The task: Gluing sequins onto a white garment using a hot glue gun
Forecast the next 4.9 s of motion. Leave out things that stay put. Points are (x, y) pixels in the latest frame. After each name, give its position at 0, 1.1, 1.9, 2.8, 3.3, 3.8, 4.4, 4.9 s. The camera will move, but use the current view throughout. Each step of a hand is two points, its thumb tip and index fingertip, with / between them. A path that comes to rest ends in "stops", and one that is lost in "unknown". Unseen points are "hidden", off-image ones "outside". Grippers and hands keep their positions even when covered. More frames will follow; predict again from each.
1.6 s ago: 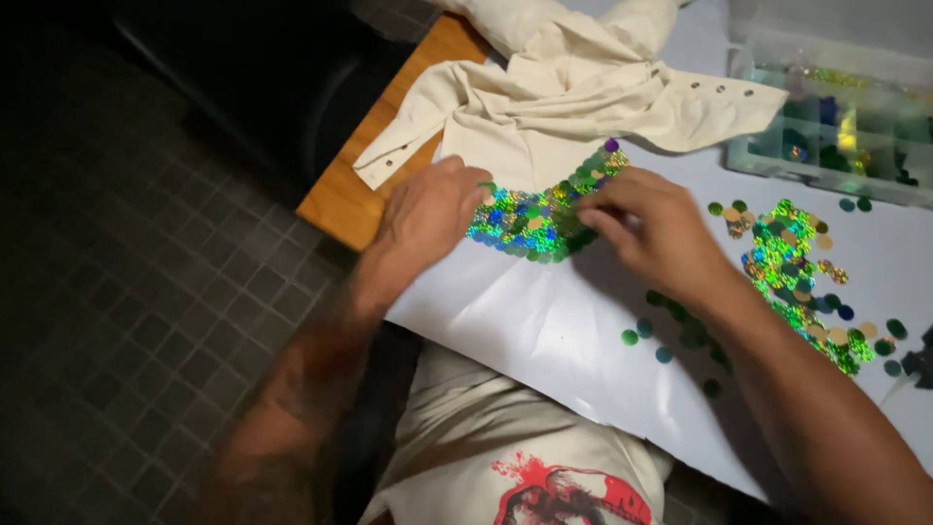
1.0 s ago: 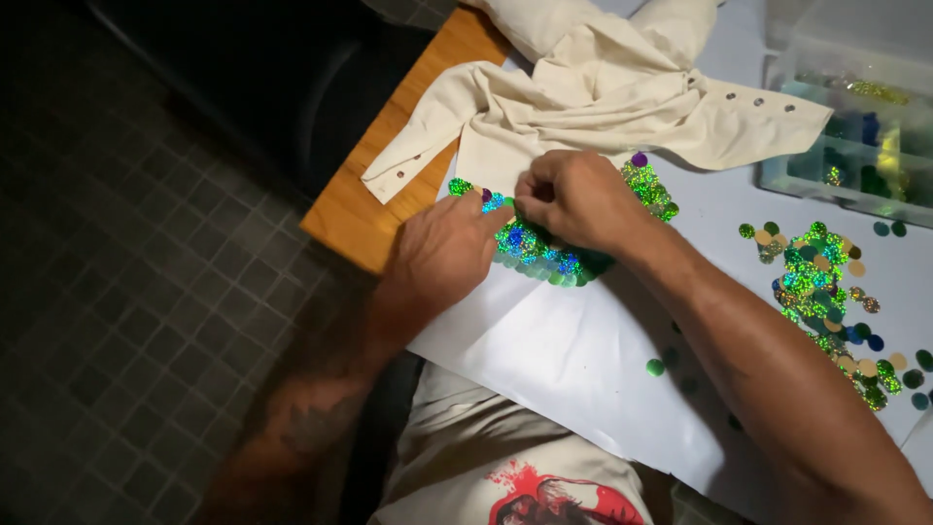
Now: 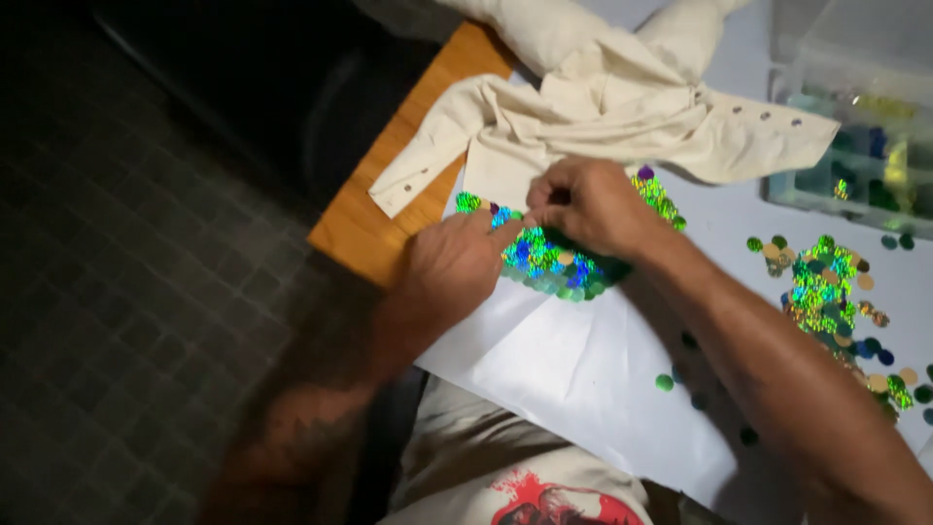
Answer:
left hand: (493, 240)/(511, 232) (499, 234)/(502, 242) (505, 269)/(507, 259) (471, 279)/(470, 281) (471, 278)/(481, 263) (480, 275)/(475, 282) (480, 280)/(483, 260) (506, 281)/(502, 276)
right hand: (531, 218)/(538, 209) (531, 207)/(536, 201) (641, 230)/(642, 221) (551, 349)/(545, 259) (535, 352)/(521, 267) (519, 372)/(502, 309) (510, 291)/(516, 275) (517, 290)/(525, 278)

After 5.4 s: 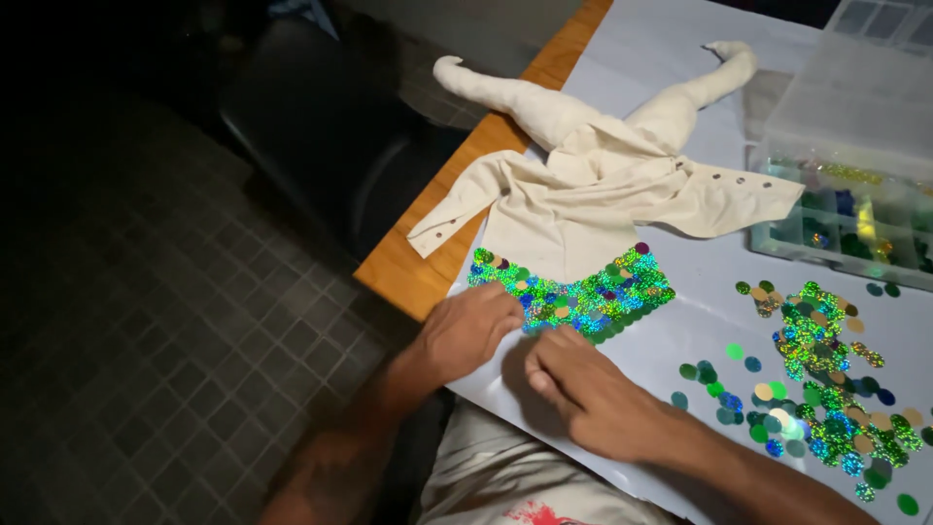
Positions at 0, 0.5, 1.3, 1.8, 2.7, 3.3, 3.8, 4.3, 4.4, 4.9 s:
cream garment with sequin trim: (566, 209) (573, 216) (572, 214) (572, 214) (562, 206) (583, 203) stops
pile of loose shiny sequins: (816, 372) (816, 372) (816, 372) (816, 372) (816, 372) (816, 372) (827, 375) (807, 349) (797, 340) (809, 358)
left hand: (514, 318)/(514, 325) (497, 398)/(506, 402) (211, 396)/(202, 412) (472, 262)/(458, 265) (482, 226)/(476, 227) (653, 289)/(675, 282) (702, 466)/(767, 362) (818, 440)/(799, 306) (806, 415)/(806, 298) (808, 378)/(806, 323)
right hand: (531, 373)/(543, 389) (691, 329)/(664, 323) (859, 229)/(851, 248) (575, 282)/(577, 280) (660, 216)/(658, 203) (812, 365)/(798, 337) (794, 461)/(862, 399) (835, 338)/(874, 324) (824, 327)/(837, 304) (807, 410)/(827, 328)

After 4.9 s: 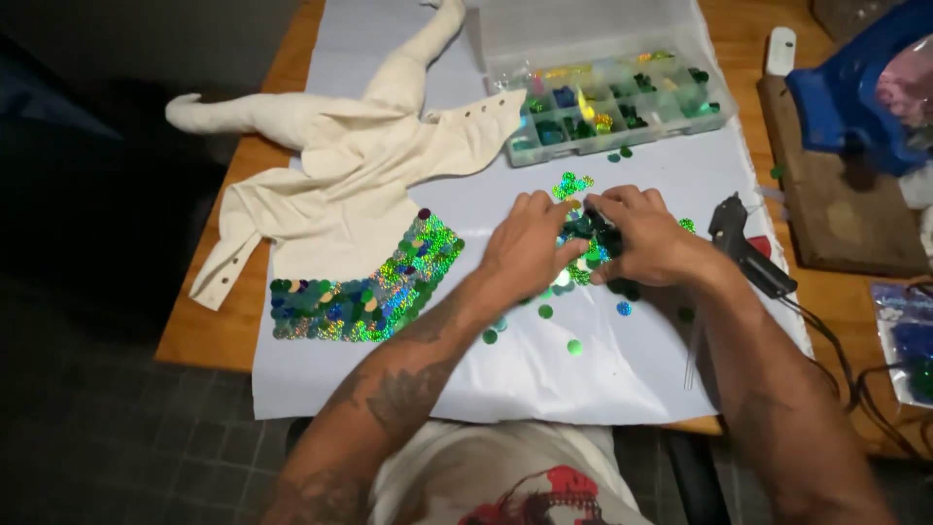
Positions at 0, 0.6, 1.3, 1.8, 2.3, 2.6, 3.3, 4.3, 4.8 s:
pile of loose shiny sequins: (583, 236) (567, 242) (563, 249) (570, 246) (576, 245) (574, 246) (570, 247) (574, 236) (580, 245)
left hand: (585, 254)/(571, 209) (556, 212)/(563, 199) (557, 287)/(561, 227) (552, 223)/(568, 192) (556, 282)/(565, 196) (563, 247)/(565, 225) (554, 214)/(560, 204) (579, 243)/(557, 177) (592, 291)/(564, 173)
right hand: (593, 280)/(585, 206) (586, 214)/(579, 198) (560, 285)/(560, 218) (584, 226)/(574, 204) (609, 274)/(591, 202) (569, 259)/(567, 227) (600, 208)/(598, 193) (604, 183)/(591, 162) (607, 215)/(602, 193)

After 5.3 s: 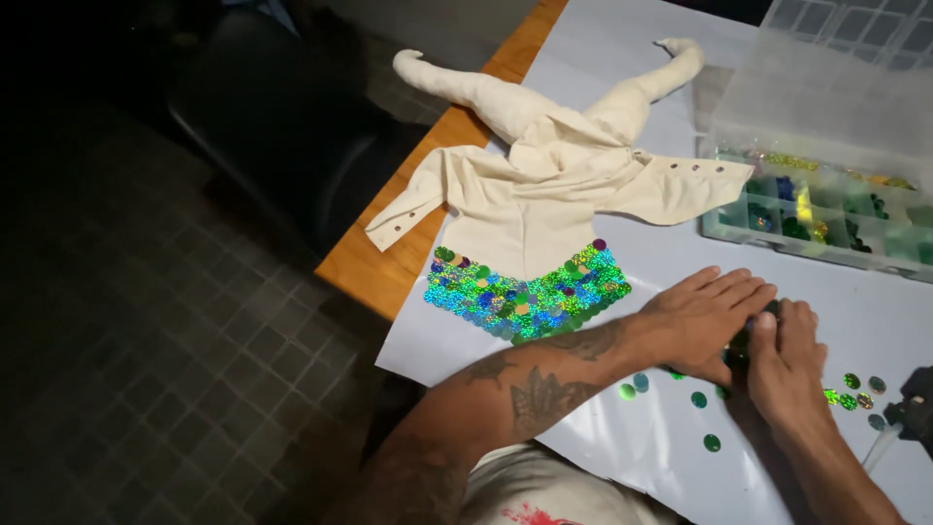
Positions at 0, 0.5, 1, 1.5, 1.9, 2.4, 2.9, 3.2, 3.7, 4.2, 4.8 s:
pile of loose shiny sequins: (744, 347) (763, 345) (766, 345) (767, 328) (765, 320) (731, 317) (731, 325) (735, 325) (744, 329) (740, 326) (732, 324)
black hot glue gun: (915, 417) (915, 417) (915, 417) (915, 417) (915, 417) (915, 417) (915, 417) (915, 417) (915, 417) (915, 417) (851, 362)
left hand: (737, 387)/(773, 291) (746, 330)/(778, 312) (757, 321)/(777, 293) (723, 345)/(728, 321) (745, 346)/(727, 345) (727, 323)/(728, 293) (716, 314)/(710, 304) (723, 318)/(725, 299) (738, 344)/(731, 307) (724, 334)/(725, 311) (705, 328)/(705, 302)
right hand: (765, 316)/(759, 329) (747, 355)/(758, 322) (801, 326)/(798, 300) (821, 337)/(811, 309) (804, 314)/(796, 285) (734, 316)/(742, 289) (755, 317)/(750, 314) (759, 312)/(749, 306) (763, 315)/(750, 313) (740, 340)/(744, 309) (880, 364)/(881, 355)

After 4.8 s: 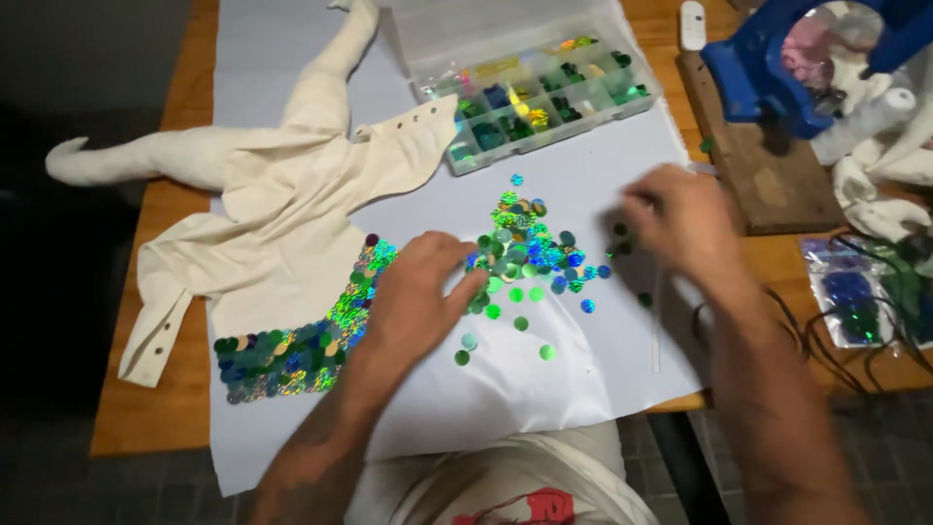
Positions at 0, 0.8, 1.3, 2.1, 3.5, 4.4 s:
black hot glue gun: (612, 217) (498, 205) (336, 276) (321, 289) (315, 290) (312, 291)
left hand: (481, 269)/(473, 244) (312, 345)/(299, 318) (334, 273)/(317, 225) (264, 302)/(258, 274) (377, 405)/(332, 342) (376, 405)/(333, 343)
right hand: (624, 209)/(622, 200) (500, 234)/(521, 260) (353, 297)/(366, 311) (319, 301)/(383, 310) (310, 298)/(374, 314) (316, 296)/(381, 309)

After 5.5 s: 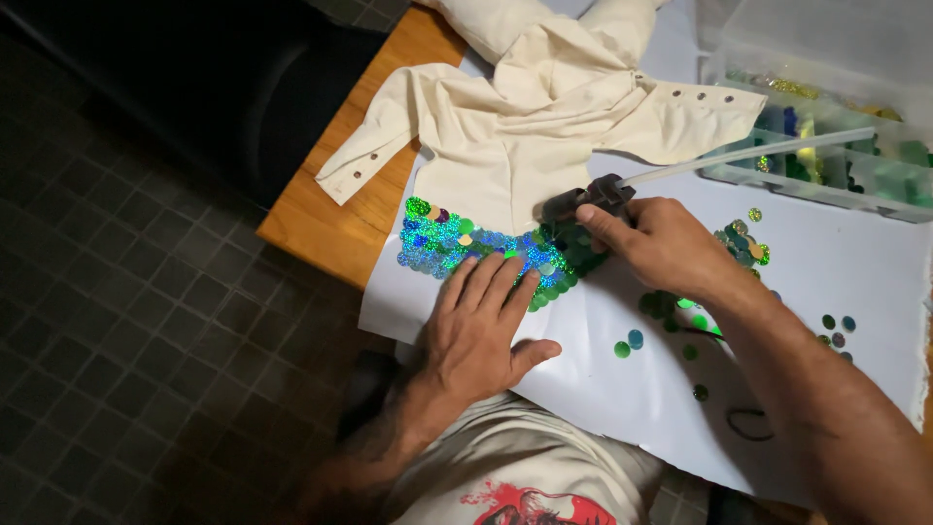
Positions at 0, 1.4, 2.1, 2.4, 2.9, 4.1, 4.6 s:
black hot glue gun: (595, 203) (822, 221) (877, 315) stops
round teal sequin: hidden hidden (632, 337) (630, 341) (634, 322) (576, 263) (526, 232)
round teal sequin: hidden hidden hidden hidden (628, 320) (586, 336) (579, 345)
left hand: (566, 353)/(536, 270) (560, 346)/(538, 277) (627, 351)/(639, 328) (627, 347)/(632, 334) (622, 321)/(626, 293) (573, 335)/(579, 330) (568, 340)/(570, 343)
right hand: (584, 210)/(602, 257) (804, 270)/(841, 213) (802, 355)/(822, 297) (643, 358)/(645, 332) (644, 329)/(644, 329) (585, 260)/(587, 260) (529, 231)/(539, 236)

